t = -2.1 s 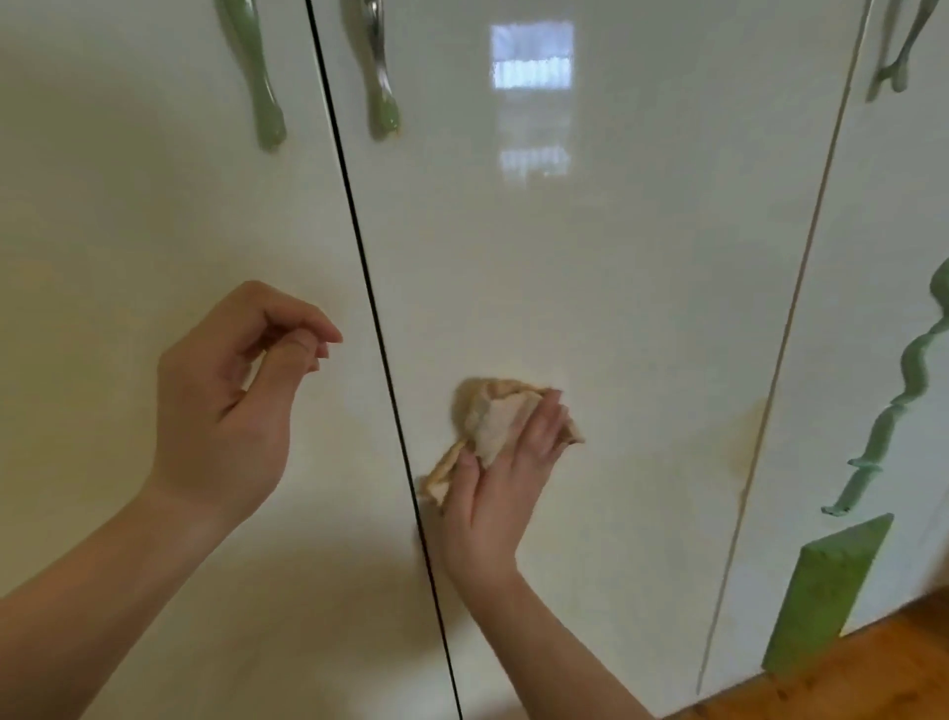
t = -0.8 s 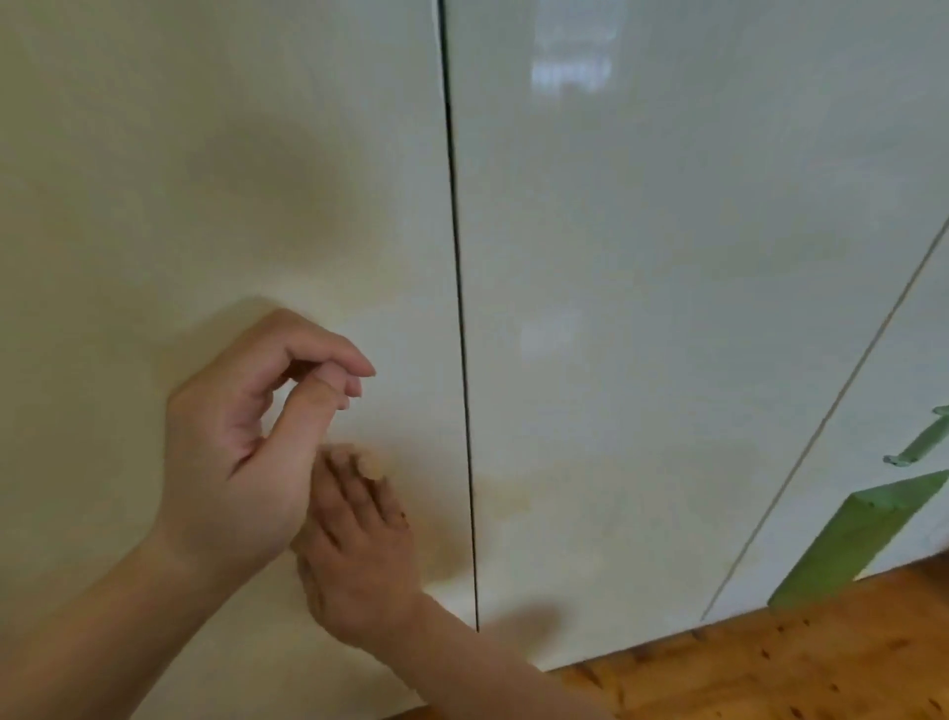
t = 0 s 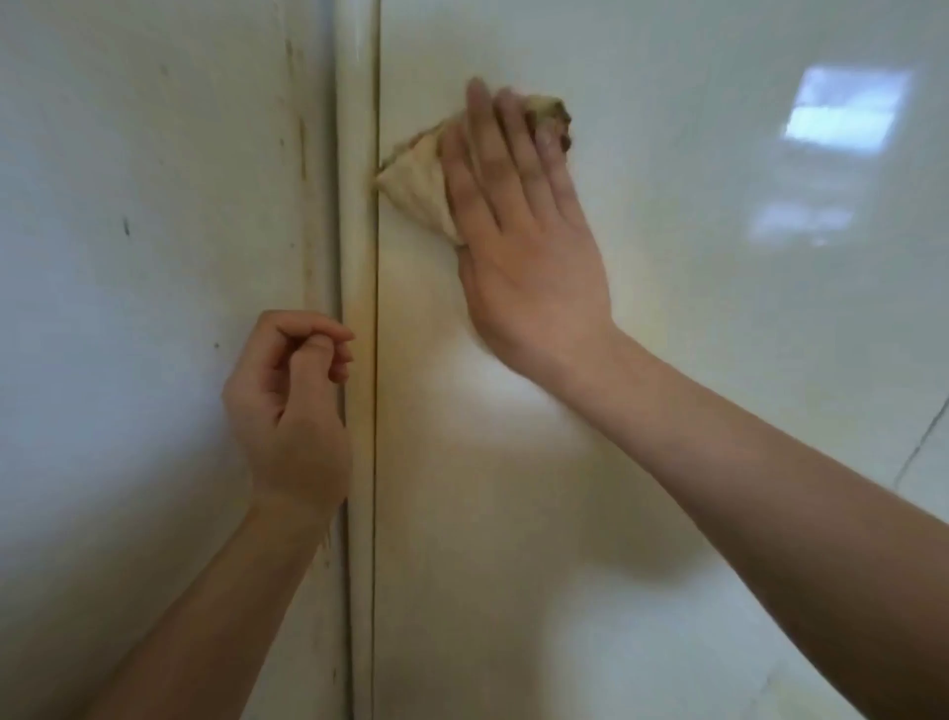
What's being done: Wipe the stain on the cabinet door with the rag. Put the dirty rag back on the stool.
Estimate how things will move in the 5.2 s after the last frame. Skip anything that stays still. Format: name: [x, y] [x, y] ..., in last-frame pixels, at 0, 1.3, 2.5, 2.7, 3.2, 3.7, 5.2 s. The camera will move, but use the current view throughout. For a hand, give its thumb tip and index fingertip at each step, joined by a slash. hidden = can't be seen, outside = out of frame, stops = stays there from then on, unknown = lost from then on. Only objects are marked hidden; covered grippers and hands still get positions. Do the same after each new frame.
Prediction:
stained beige rag: [467, 163] outside [585, 502] [677, 436] outside outside outside
left hand: [323, 343]/[349, 337] [330, 332]/[367, 332] [505, 433]/[529, 440] [590, 449]/[621, 458] [741, 589]/[765, 605] outside unknown
right hand: [498, 219]/[474, 126] [424, 33]/outside [622, 518]/[571, 487] [725, 459]/[680, 414] outside/[785, 713] outside/[870, 607] unknown

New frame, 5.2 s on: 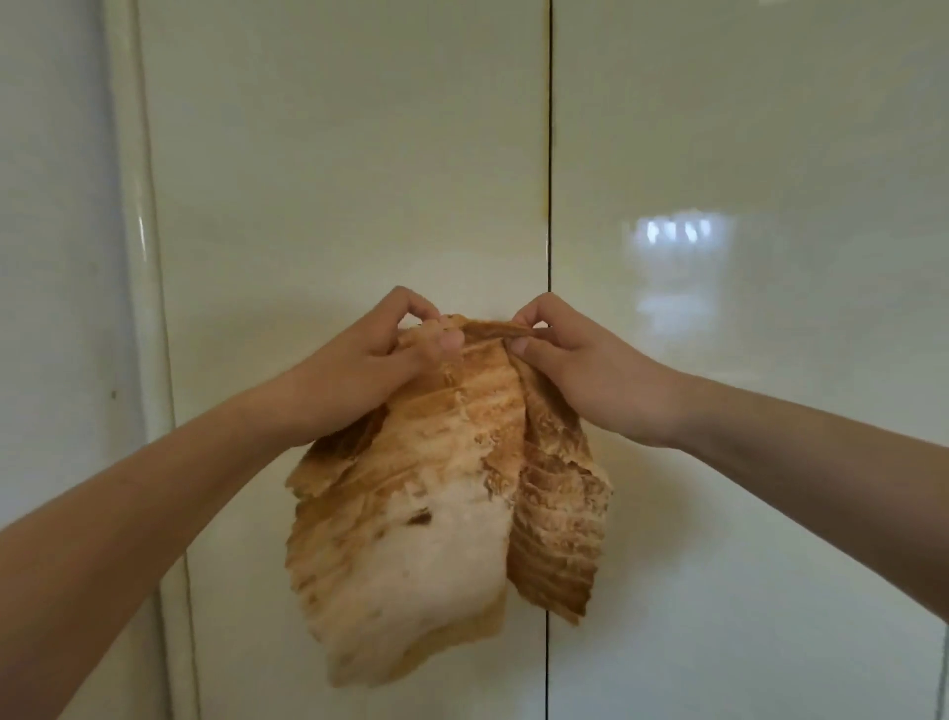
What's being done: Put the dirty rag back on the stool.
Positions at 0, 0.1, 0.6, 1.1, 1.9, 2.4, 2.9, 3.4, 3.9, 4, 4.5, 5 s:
stained beige rag: [452, 490] [451, 390] outside outside outside outside outside outside outside outside outside outside
left hand: [464, 348]/[448, 335] [465, 314]/[463, 238] outside outside outside outside outside outside outside outside outside outside
right hand: [511, 335]/[509, 347] [514, 219]/[513, 231] outside outside outside outside outside outside outside outside outside outside

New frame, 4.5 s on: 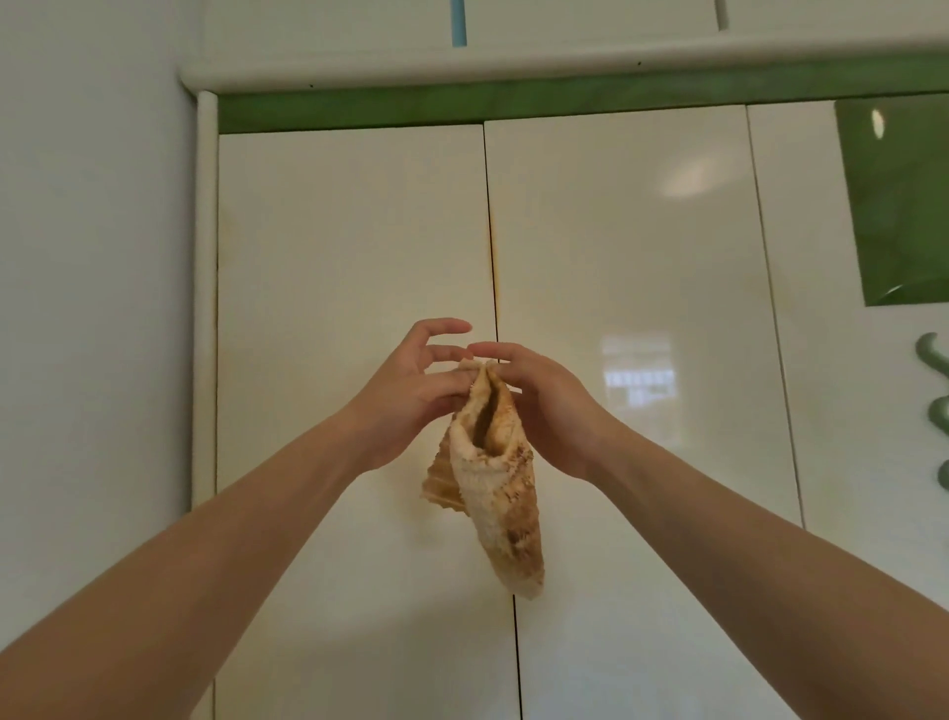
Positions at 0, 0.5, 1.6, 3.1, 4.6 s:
stained beige rag: [492, 475] [468, 462] [530, 487] hidden hidden
left hand: [485, 383]/[474, 333] [441, 406]/[449, 413] [491, 440]/[470, 438] unknown
right hand: [489, 371]/[466, 356] [490, 379]/[488, 383] [556, 414]/[568, 425] unknown

